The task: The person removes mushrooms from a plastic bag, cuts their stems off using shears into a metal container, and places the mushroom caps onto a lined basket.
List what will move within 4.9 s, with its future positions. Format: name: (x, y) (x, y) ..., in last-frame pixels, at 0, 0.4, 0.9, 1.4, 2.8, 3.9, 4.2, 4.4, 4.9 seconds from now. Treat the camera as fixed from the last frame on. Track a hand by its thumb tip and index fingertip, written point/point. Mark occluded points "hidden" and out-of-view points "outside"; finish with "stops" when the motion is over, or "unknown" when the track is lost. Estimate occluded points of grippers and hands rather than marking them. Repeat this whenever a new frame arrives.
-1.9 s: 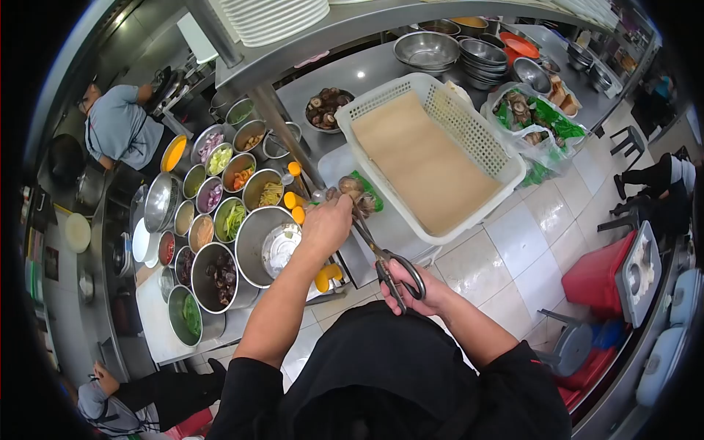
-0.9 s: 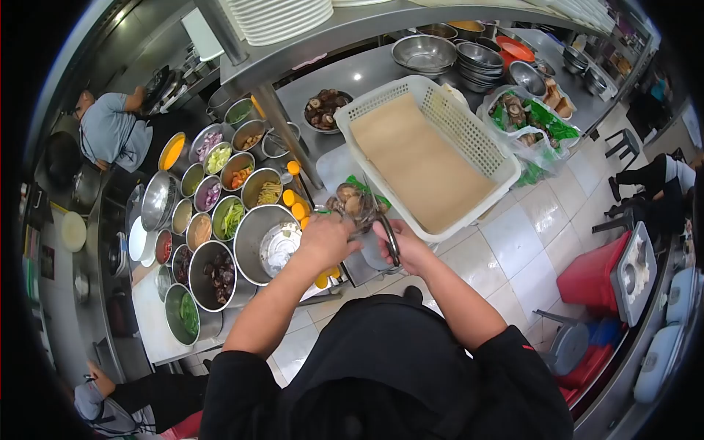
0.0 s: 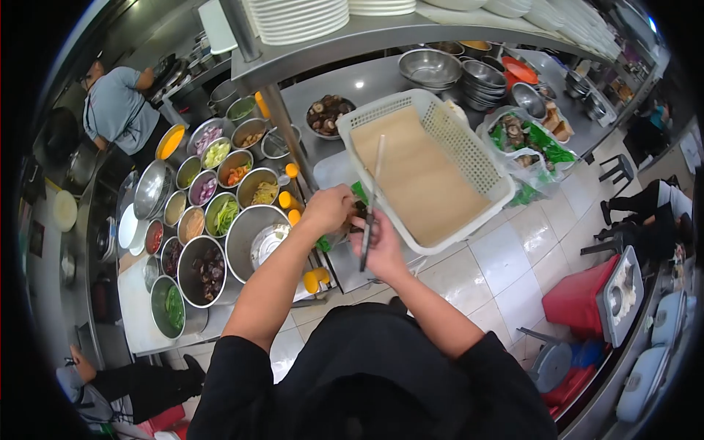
black-handled kitchen shears: (368, 220) (364, 205) (379, 228) (379, 224) (289, 302) (382, 275) (306, 279) (291, 279) (292, 292)
shiitake mushroom: hidden hidden hidden hidden (237, 262) (441, 174) stops
shiitake mushroom: hidden hidden hidden hidden hidden (304, 199) (259, 238) (253, 248) (256, 264)
left hand: (349, 198)/(348, 198) (336, 186)/(334, 180) (337, 151)/(336, 142) (358, 212)/(359, 203) (234, 264)/(232, 254) (318, 198)/(313, 195) (233, 236)/(251, 231) (225, 248)/(240, 242) (232, 263)/(244, 260)
right hand: (353, 246)/(368, 211) (357, 231)/(368, 206) (382, 251)/(391, 223) (366, 252)/(381, 222) (294, 322)/(301, 310) (381, 308)/(390, 281) (324, 312)/(329, 275) (312, 308)/(313, 272) (315, 317)/(315, 295)

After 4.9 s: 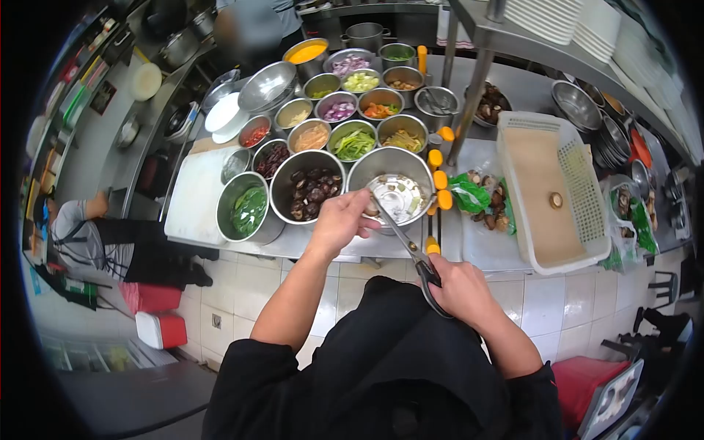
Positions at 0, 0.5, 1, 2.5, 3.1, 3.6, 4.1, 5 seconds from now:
black-handled kitchen shears: (415, 251) (525, 293) (521, 291) (552, 275) (466, 239) (429, 242) (498, 285) (476, 257)
shiitake mushroom: (371, 206) (557, 194) stops
shiitake mushroom: hidden hidden (491, 194) (562, 229) stops
shiitake mushroom: hidden hidden hidden (479, 221) (425, 186) (368, 205) (546, 213) (546, 213)
left hand: (365, 194)/(372, 196) (523, 198)/(522, 184) (507, 201)/(509, 190) (502, 205)/(503, 199) (424, 180)/(429, 179) (361, 202)/(364, 199) (509, 204)/(508, 196) (437, 208)/(431, 174)
right hand: (427, 285)/(436, 263) (513, 311)/(525, 300) (512, 314)/(520, 302) (530, 301)/(551, 279) (467, 276)/(485, 241) (441, 276)/(445, 246) (494, 311)/(502, 294) (472, 297)/(487, 260)

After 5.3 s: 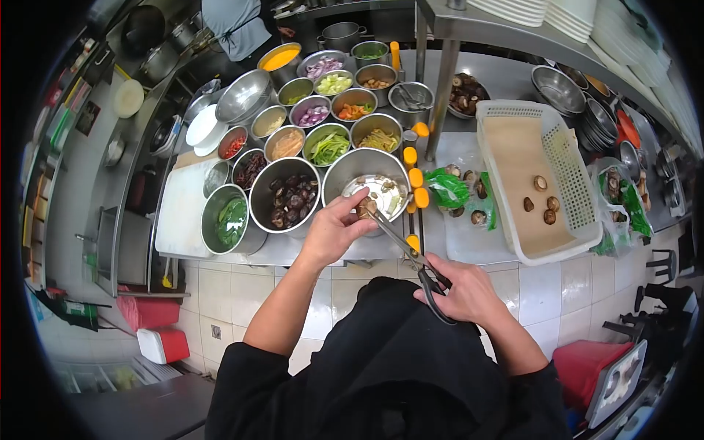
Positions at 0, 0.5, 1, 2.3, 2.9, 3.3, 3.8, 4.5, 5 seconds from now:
black-handled kitchen shears: (414, 255) (411, 260) (485, 281) (412, 254) (481, 272) (491, 287) (497, 270) (490, 266) (490, 266)
shiitake mushroom: (366, 207) (349, 212) (528, 141) (514, 188) stops
shiitake mushroom: hidden hidden hidden (368, 209) (476, 175) (539, 155) stops
shiitake mushroom: hidden hidden hidden hidden hidden hidden (483, 184) (475, 204) (474, 181)
left hand: (374, 226)/(365, 190) (354, 222)/(352, 203) (501, 180)/(501, 162) (371, 221)/(367, 196) (463, 186)/(458, 166) (457, 215)/(457, 211) (489, 176)/(478, 180) (473, 212)/(474, 195) (478, 190)/(479, 176)
right hand: (419, 295)/(429, 256) (420, 290)/(424, 263) (480, 306)/(491, 286) (420, 290)/(429, 256) (476, 302)/(486, 279) (488, 311)/(495, 296) (491, 298)/(501, 277) (482, 284)/(494, 267) (481, 292)/(492, 272)

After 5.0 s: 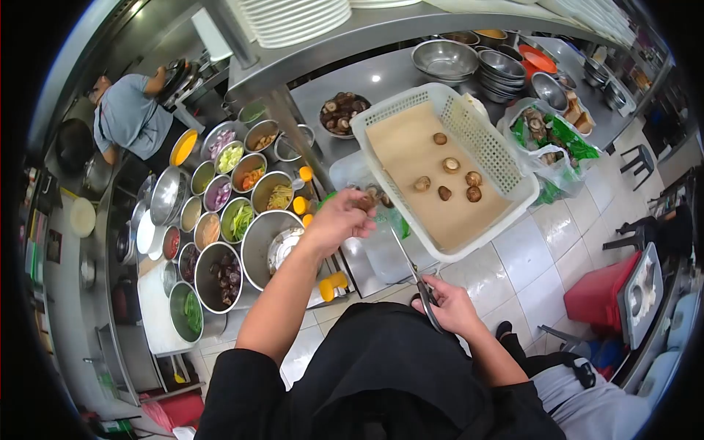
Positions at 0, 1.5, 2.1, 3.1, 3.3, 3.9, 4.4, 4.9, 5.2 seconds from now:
black-handled kitchen shears: (417, 275) (306, 279) (348, 284) (478, 252) (456, 270) (321, 293) (317, 306) (458, 226) (465, 232)
shiitake mushroom: (364, 203) (263, 242) (264, 257) (446, 178) stops
shiitake mushroom: hidden hidden hidden (370, 205) (351, 215) (280, 258) (260, 272) (434, 180) (434, 180)
left hand: (365, 213)/(367, 196) (250, 246)/(262, 232) (262, 246)/(263, 237) (379, 206)/(377, 199) (352, 219)/(349, 203) (279, 273)/(258, 251) (260, 283)/(242, 267) (371, 217)/(371, 210) (369, 217)/(366, 211)
right hand: (414, 304)/(424, 279) (318, 316)/(322, 276) (349, 310)/(353, 275) (472, 287)/(482, 253) (455, 303)/(462, 259) (341, 329)/(337, 288) (325, 333)/(321, 300) (443, 267)/(452, 226) (458, 268)/(464, 229)

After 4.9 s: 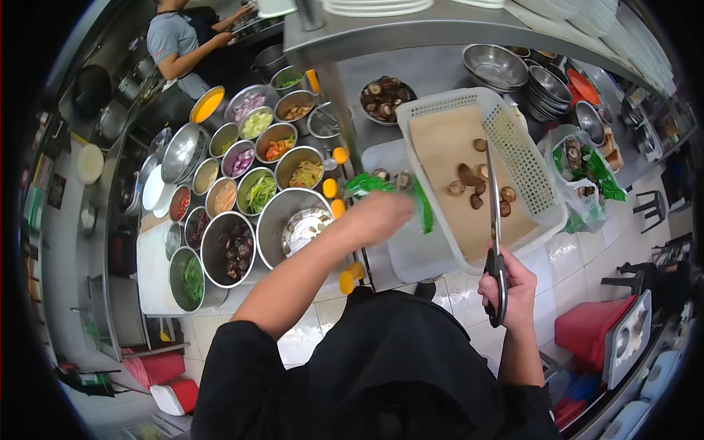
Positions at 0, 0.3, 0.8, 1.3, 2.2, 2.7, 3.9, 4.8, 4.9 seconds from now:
black-handled kitchen shears: (495, 244) (497, 249) (495, 250) (461, 265) (430, 267) (358, 264) (446, 266) (374, 285) (398, 285)
shiitake mushroom: hidden hidden hidden hidden (384, 191) (310, 223) (450, 150) stops
shiitake mushroom: hidden hidden hidden hidden (404, 193) (404, 193) (368, 191) (284, 245) (326, 208)
left hand: (407, 216)/(407, 208) (400, 213)/(397, 205) (408, 181)/(400, 172) (407, 204)/(402, 188) (383, 190)/(382, 183) (296, 225)/(302, 221) (376, 200)/(374, 183) (284, 253)/(273, 237) (321, 223)/(311, 205)
right hand: (474, 283)/(489, 243) (485, 284)/(496, 247) (485, 284)/(493, 246) (448, 293)/(456, 245) (422, 310)/(434, 266) (373, 304)/(374, 263) (443, 306)/(457, 263) (390, 315)/(387, 286) (411, 316)/(412, 287)

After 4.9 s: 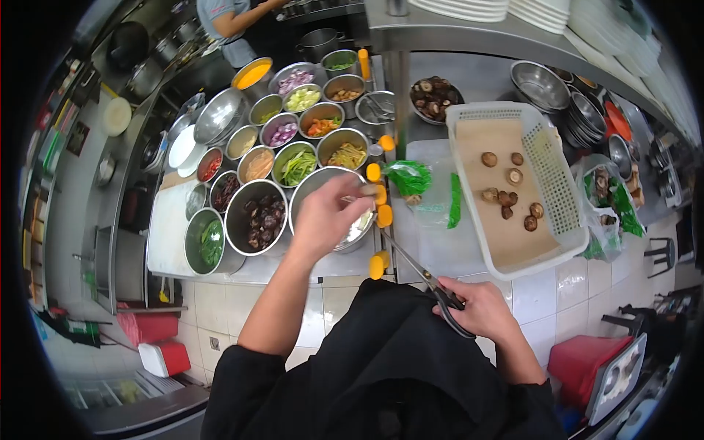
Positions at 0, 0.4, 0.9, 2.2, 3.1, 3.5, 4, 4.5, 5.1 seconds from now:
black-handled kitchen shears: (429, 277) (465, 277) (482, 274) (377, 271) (520, 255) (532, 249) (525, 247) (510, 249) (385, 259)
shiitake mushroom: (368, 190) (527, 175) stops
shiitake mushroom: (412, 199) (433, 196) (459, 191) (317, 235) (412, 191) (591, 202) stops
shiitake mushroom: hidden hidden hidden hidden hidden hidden hidden (431, 172) (330, 211)
left hand: (367, 203)/(358, 183) (426, 205)/(424, 199) (447, 197)/(453, 180) (320, 243)/(311, 226) (383, 189)/(368, 184) (433, 196)/(427, 197) (419, 174)/(414, 165) (439, 186)/(430, 161) (339, 224)/(327, 200)
right hand: (437, 309)/(441, 281) (470, 308)/(475, 284) (483, 308)/(489, 280) (393, 295)/(386, 271) (511, 286)/(522, 257) (521, 277)/(532, 246) (518, 279)/(526, 248) (501, 290)/(515, 249) (396, 305)/(404, 260)

